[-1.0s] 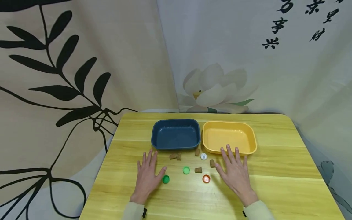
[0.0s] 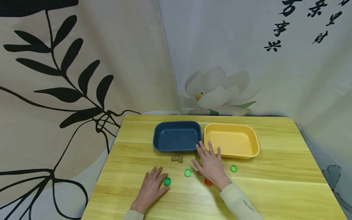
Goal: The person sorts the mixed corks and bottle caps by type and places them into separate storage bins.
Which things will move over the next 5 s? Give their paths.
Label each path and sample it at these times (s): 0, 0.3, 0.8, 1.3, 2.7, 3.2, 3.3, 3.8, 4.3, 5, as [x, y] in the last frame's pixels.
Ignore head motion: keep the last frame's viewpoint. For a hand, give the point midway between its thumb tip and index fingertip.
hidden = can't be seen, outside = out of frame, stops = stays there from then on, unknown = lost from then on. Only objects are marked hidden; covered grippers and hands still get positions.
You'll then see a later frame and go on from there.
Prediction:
dark green bottle cap: [167, 182] [167, 181] [175, 159] [180, 144] stops
left hand: [165, 181] [166, 180] [173, 158] [178, 144] [179, 142] [186, 154] [187, 156] [194, 166] [200, 173] [198, 174]
right hand: [192, 152] [191, 152] [194, 154] [202, 157] [208, 159] [231, 154] [236, 153] [248, 148] unknown

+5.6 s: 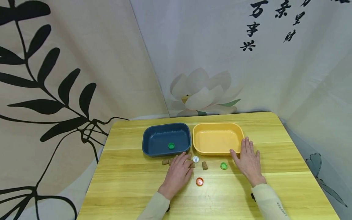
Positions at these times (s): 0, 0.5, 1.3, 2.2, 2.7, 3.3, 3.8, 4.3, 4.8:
brown cork: [192, 166] [203, 151] [216, 138] [212, 151] stops
left hand: [190, 166] [200, 152] [213, 139] [201, 138] [184, 149] [170, 162] [177, 170] [177, 173] [176, 175]

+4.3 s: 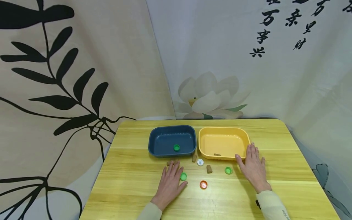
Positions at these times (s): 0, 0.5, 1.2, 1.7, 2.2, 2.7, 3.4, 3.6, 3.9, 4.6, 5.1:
light green bottle cap: [183, 177] [183, 176] [169, 156] [167, 146] [168, 144] stops
left hand: [182, 175] [181, 176] [167, 155] [165, 146] [166, 143] [166, 141] [172, 151] [179, 153] [193, 155] [200, 154] unknown

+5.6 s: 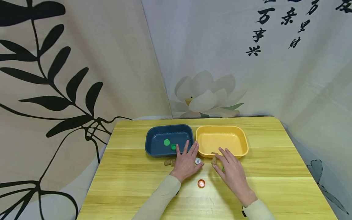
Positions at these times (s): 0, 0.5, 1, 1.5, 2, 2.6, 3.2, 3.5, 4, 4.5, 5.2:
brown cork: [215, 160] [222, 146] [219, 142] [217, 143] [208, 135] stops
right hand: [211, 161] [219, 147] [217, 143] [214, 142] [220, 142] [230, 145] [233, 153] [228, 161] [221, 167] [221, 169] [221, 171]

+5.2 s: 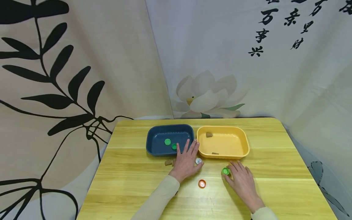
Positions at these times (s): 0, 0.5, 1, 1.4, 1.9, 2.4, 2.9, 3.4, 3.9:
lime green bottle cap: [226, 171] [221, 170] [218, 168] [209, 162] [191, 148] [183, 142] [184, 146] stops
left hand: [197, 152] [169, 143] [150, 143] stops
right hand: [222, 171] [217, 170] [214, 169] [206, 163] [187, 149] [180, 142] [182, 147] [191, 161] [194, 174]

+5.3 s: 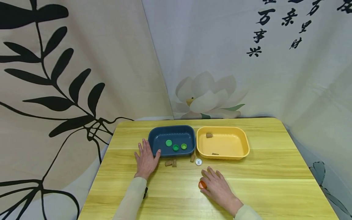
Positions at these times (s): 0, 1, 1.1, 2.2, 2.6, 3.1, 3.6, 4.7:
orange bottle cap: [202, 185] [195, 171] [194, 169] [180, 143] [182, 145] stops
right hand: [198, 186] [191, 171] [190, 169] [176, 143] [174, 139] [179, 144] [187, 152] [236, 150]

